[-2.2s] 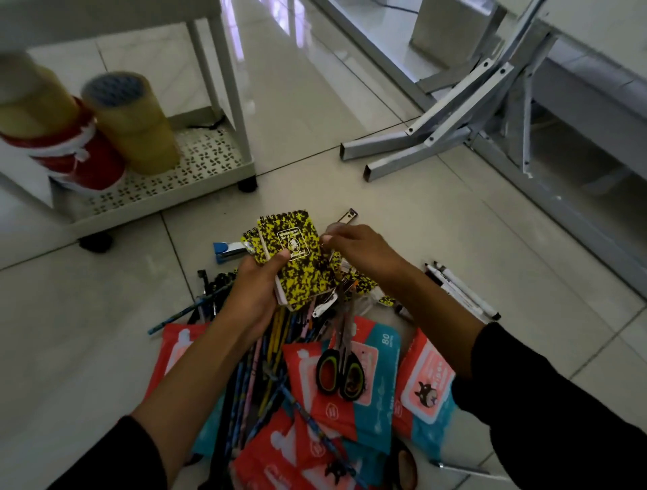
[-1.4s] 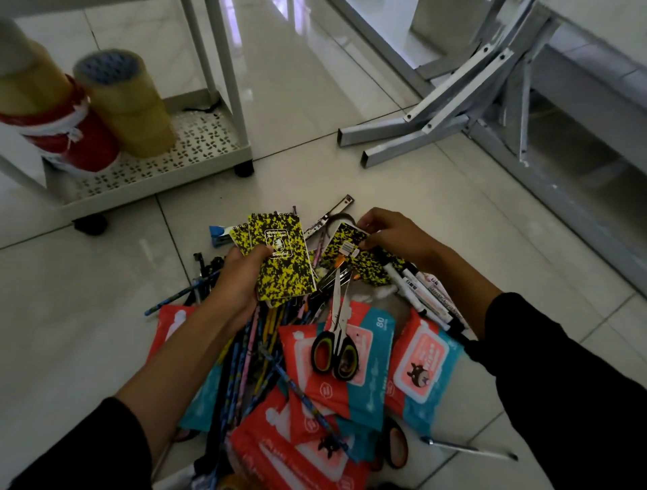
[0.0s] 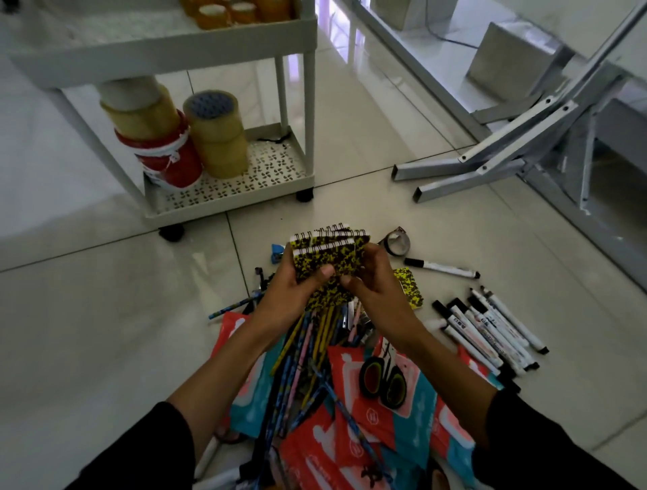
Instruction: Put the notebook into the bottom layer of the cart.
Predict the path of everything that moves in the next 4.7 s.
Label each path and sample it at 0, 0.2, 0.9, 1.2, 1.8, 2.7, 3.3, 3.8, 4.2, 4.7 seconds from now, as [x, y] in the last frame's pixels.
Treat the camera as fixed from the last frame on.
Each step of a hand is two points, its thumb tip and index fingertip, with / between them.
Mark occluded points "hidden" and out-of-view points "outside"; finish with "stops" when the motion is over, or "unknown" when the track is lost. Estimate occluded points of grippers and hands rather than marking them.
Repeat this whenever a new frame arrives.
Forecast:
bunch of yellow-black notebooks: [321, 236] [320, 254] hidden hidden hidden hidden hidden hidden hidden hidden
yellow-black spiral notebook: [326, 267] [322, 279] [292, 231] [279, 171] [265, 146] [263, 142] [263, 138] [298, 158] [298, 155] [287, 151]
left hand: [331, 269]/[320, 243] [322, 287]/[307, 256] [291, 227]/[287, 221] [229, 194]/[228, 184] [234, 188]/[239, 197] stops
right hand: [343, 280]/[349, 252] [333, 292]/[340, 255] [308, 239]/[298, 235] [288, 169]/[294, 164] [277, 147]/[282, 140] [255, 170]/[267, 146] [253, 156]/[254, 130] [255, 152]/[260, 138] [255, 150]/[258, 140] [261, 153]/[263, 134]

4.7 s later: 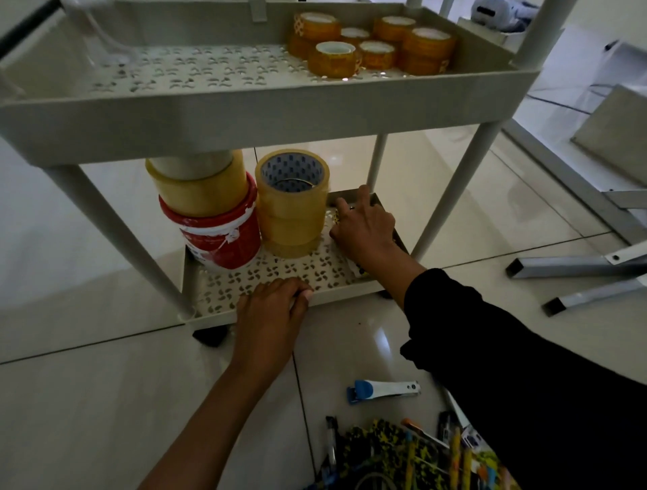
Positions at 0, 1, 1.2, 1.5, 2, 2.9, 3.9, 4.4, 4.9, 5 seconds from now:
yellow-black spiral notebook: [372, 228] [345, 216] [345, 215] [361, 217] [371, 237] stops
yellow-black spiral notebook: [394, 452] [394, 452] [394, 452] [394, 452] [394, 452] [394, 452] [421, 489] [365, 470] [340, 434] [326, 417]
yellow-black spiral notebook: hidden hidden hidden hidden hidden hidden hidden hidden [404, 485] [418, 489]
blue patterned pencil: outside outside outside outside [314, 469] [327, 436] [267, 425] stops
left hand: [306, 289]/[307, 295] [309, 289]/[308, 295] [308, 290]/[307, 294] [304, 290]/[305, 291] [354, 431]/[360, 422] outside/[367, 487] outside outside [331, 460]/[343, 454] [336, 456]/[340, 447]
right hand: [337, 226]/[341, 202] [336, 243]/[356, 204] [335, 243]/[357, 204] [334, 253]/[351, 226] [462, 456]/[452, 437] outside outside [413, 466]/[410, 443] [420, 473]/[418, 439] [436, 476]/[433, 449]

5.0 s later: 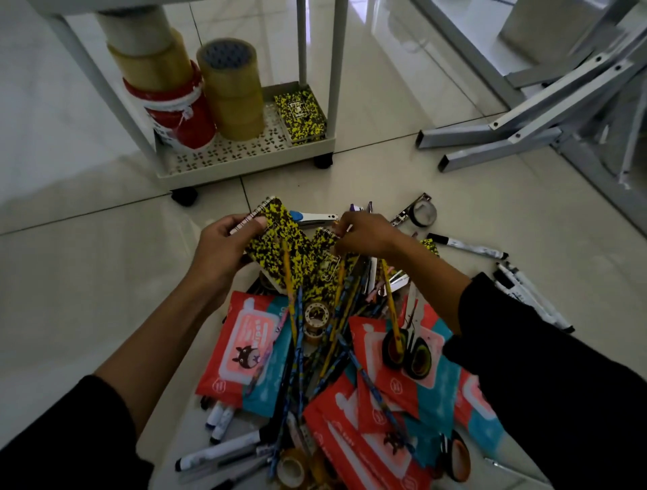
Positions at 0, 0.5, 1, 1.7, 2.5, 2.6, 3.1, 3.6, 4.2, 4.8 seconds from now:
yellow-black spiral notebook: [275, 242] [278, 232] [307, 229] [308, 206] [310, 213] [309, 210] [313, 193] [256, 190] [329, 200] [331, 205]
yellow-black spiral notebook: [326, 258] [356, 237] [375, 219] [350, 235] [344, 246] [343, 245] [340, 222] [271, 193] [331, 206] [331, 208]
yellow-black spiral notebook: [428, 248] [428, 248] [428, 248] [428, 248] [433, 255] [444, 249] [407, 214] [294, 204] [331, 224] [331, 225]
left hand: [263, 221]/[266, 217] [265, 196]/[262, 199] [305, 180]/[311, 186] [348, 210]/[347, 201] [343, 217]/[337, 211] [343, 216]/[337, 210] [346, 192]/[342, 185] [288, 191]/[278, 175] [320, 233]/[311, 206] [323, 229]/[317, 215]
right hand: [335, 246]/[337, 238] [367, 221]/[370, 213] [370, 172]/[368, 165] [390, 193]/[396, 197] [435, 245]/[447, 241] [446, 234]/[454, 228] [395, 179]/[396, 182] [305, 201]/[307, 181] [338, 232]/[344, 202] [339, 229]/[342, 205]

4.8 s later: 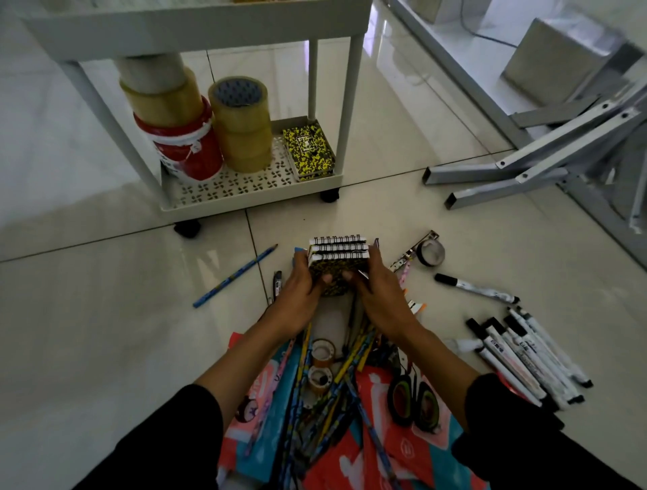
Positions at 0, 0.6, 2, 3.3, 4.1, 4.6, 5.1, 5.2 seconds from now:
yellow-black spiral notebook: [339, 271] [323, 233] [302, 141] [305, 143] stops
left hand: [329, 271]/[324, 256] [318, 237]/[305, 224] [306, 149]/[290, 156] [303, 150]/[293, 141] [297, 151]/[296, 151] [290, 158]/[292, 151] [267, 264]/[276, 260] [271, 277]/[278, 272]
right hand: [346, 271]/[349, 245] [338, 231]/[336, 212] [335, 152]/[330, 144] [331, 155]/[326, 143] [334, 149]/[327, 145] [356, 174]/[353, 166] [353, 262]/[341, 259] [361, 281]/[351, 279]

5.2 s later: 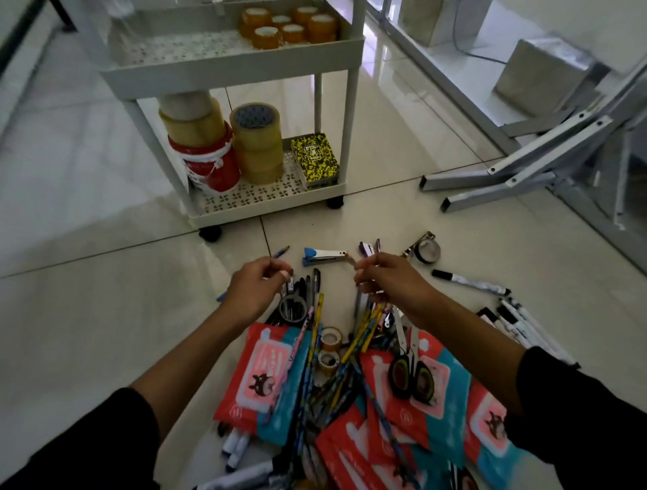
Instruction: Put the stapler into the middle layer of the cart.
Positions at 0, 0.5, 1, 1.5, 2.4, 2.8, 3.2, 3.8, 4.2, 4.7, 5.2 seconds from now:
blue and silver stapler: [326, 256] [332, 255] [325, 251] [314, 251] [330, 252] [318, 250] [306, 247] [311, 244] [317, 249] [315, 248] [292, 212]
purple and silver stapler: [368, 249] [368, 249] [370, 254] [366, 252] [343, 264] [330, 262] [321, 261] [328, 258] [331, 264] [328, 261] [310, 226]
orange and silver stapler: [367, 263] [367, 263] [367, 263] [367, 263] [363, 267] [361, 268] [368, 257] [371, 269] [351, 266] [350, 269] [334, 219]
left hand: [284, 269]/[291, 266] [327, 258]/[329, 239] [323, 255]/[320, 251] [318, 253]/[316, 254] [344, 244]/[351, 255] [332, 252]/[335, 253] [323, 251]/[324, 250] [328, 247]/[329, 247] [335, 257]/[334, 257] [333, 258]/[333, 253] [316, 214]/[312, 211]
right hand: [362, 272]/[354, 270] [383, 275]/[377, 273] [370, 267]/[380, 258] [363, 259]/[381, 249] [362, 261]/[342, 238] [371, 279]/[378, 277] [372, 264]/[372, 258] [373, 260]/[363, 250] [358, 259]/[352, 243] [337, 265]/[341, 242] [329, 199]/[342, 178]

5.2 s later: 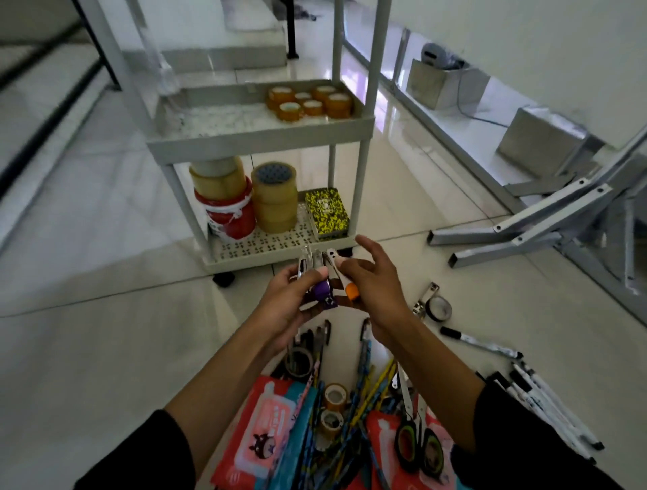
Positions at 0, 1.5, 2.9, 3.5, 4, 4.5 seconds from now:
blue and silver stapler: [303, 266] [233, 88] [265, 98] [269, 102] stops
purple and silver stapler: [319, 280] [252, 107] [300, 95] [317, 126] [322, 124] [322, 120]
orange and silver stapler: [343, 275] [299, 119] [317, 120] stops
left hand: [326, 270]/[322, 266] [252, 88]/[241, 91] [265, 90]/[272, 92] [269, 94]/[277, 92] stops
right hand: [338, 257]/[352, 236] [318, 120]/[301, 119] [307, 84]/[300, 75] [324, 104]/[312, 109] [322, 100]/[319, 93] [288, 117]/[300, 109]

